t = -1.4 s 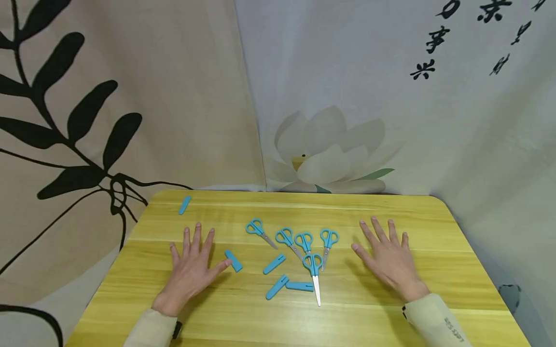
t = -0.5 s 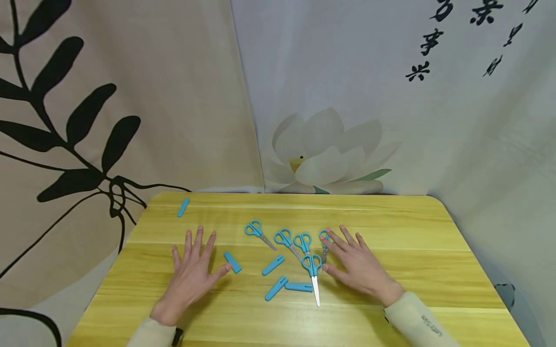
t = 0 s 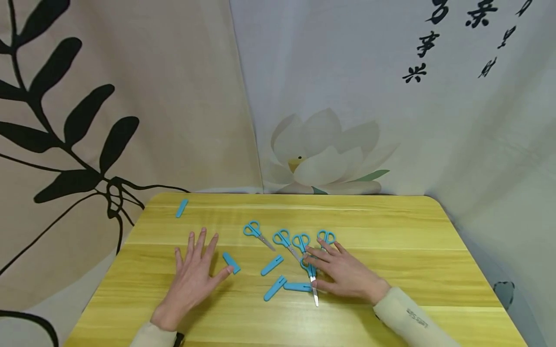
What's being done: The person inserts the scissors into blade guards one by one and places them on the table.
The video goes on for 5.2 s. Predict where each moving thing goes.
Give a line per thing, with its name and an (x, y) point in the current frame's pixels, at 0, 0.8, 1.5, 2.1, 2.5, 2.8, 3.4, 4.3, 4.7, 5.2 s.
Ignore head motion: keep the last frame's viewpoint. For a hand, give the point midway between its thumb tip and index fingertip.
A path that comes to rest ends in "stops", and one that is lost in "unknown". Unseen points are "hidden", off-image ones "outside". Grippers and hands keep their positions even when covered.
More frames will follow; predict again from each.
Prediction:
blue-handled scissors: (313, 277) (330, 288) (335, 288) (336, 283) (340, 279) stops
blue blade guard: (182, 208) (182, 208) (182, 208) (182, 208) (183, 207) (184, 206) (191, 210) (206, 238) stops
left hand: (220, 250) (225, 252) (220, 251) (212, 240) (196, 214) (186, 204) (191, 212) (201, 236) (200, 238) (203, 241)
right hand: (303, 270) (324, 286) (328, 288) (330, 285) (336, 279) stops

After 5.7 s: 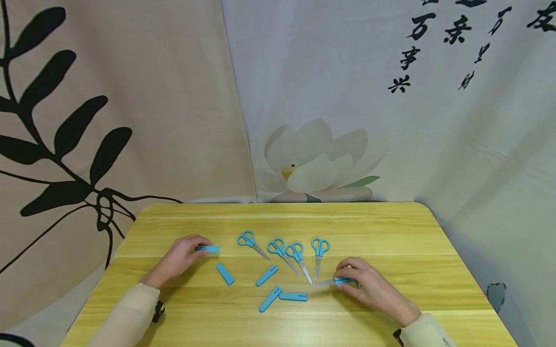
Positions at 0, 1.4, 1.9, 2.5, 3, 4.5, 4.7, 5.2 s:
blue-handled scissors: (335, 281) (325, 271) (318, 269) (312, 270) (309, 271) (300, 271) stops
blue blade guard: (208, 250) (247, 265) (258, 267) (267, 270) (270, 270) (278, 270) stops
left hand: (205, 250) (243, 266) (254, 269) (263, 272) (264, 272) (272, 270) stops
right hand: (331, 283) (320, 272) (315, 271) (308, 272) (305, 273) (294, 272) stops

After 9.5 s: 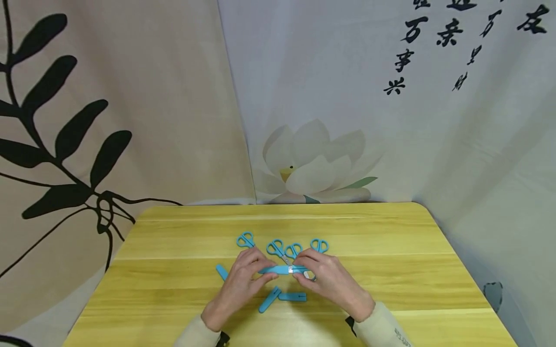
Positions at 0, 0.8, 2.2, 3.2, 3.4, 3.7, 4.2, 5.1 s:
blue-handled scissors: (295, 270) (294, 270) (296, 271) (322, 257) (331, 254) (343, 252) (356, 244) (362, 244)
blue blade guard: (276, 270) (276, 270) (281, 271) (305, 257) (314, 253) (327, 250) (341, 243) (349, 244)
left hand: (272, 272) (273, 272) (280, 274) (252, 260) (246, 261) (238, 262) (233, 259) unknown
right hand: (288, 271) (288, 271) (288, 272) (317, 258) (325, 255) (337, 251) (350, 245) (355, 244)

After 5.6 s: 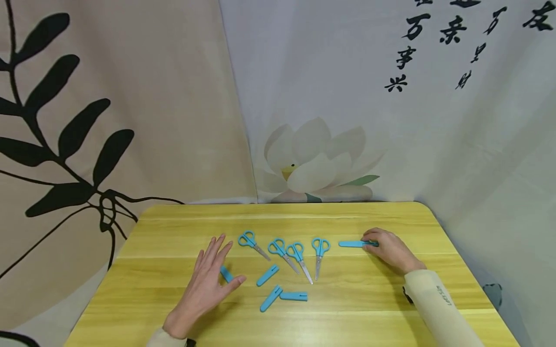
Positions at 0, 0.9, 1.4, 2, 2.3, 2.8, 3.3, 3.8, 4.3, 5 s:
blue-handled scissors: (321, 254) (321, 254) (319, 258) (322, 261) (324, 265) (323, 264) (325, 266) (328, 267) stops
left hand: (233, 260) (219, 258) (218, 261) (217, 263) (219, 263) (219, 264) (219, 265) (223, 270) (225, 274) (224, 279)
right hand: (356, 244) (341, 245) (314, 256) (319, 262) (323, 269) (316, 266) (320, 267) (322, 266) (326, 267) (328, 268)

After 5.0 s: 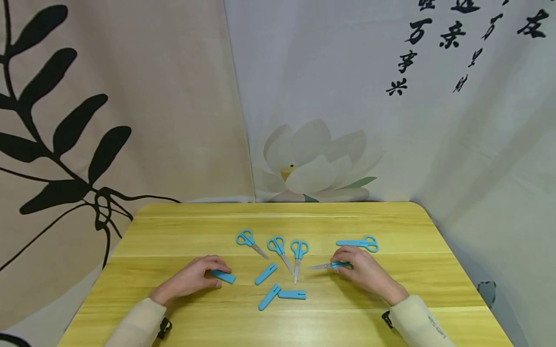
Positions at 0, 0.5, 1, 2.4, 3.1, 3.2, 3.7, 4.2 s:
blue-handled scissors: (333, 265) (332, 266) (329, 265) (310, 264) (299, 267) stops
blue blade guard: (223, 277) (223, 276) (222, 274) (246, 270) (257, 269) (258, 269) (262, 269) (267, 268)
left hand: (223, 278) (224, 277) (222, 275) (247, 270) (256, 270) (257, 270) (261, 269) (264, 269)
right hand: (327, 266) (326, 268) (325, 267) (305, 265) (297, 268) stops

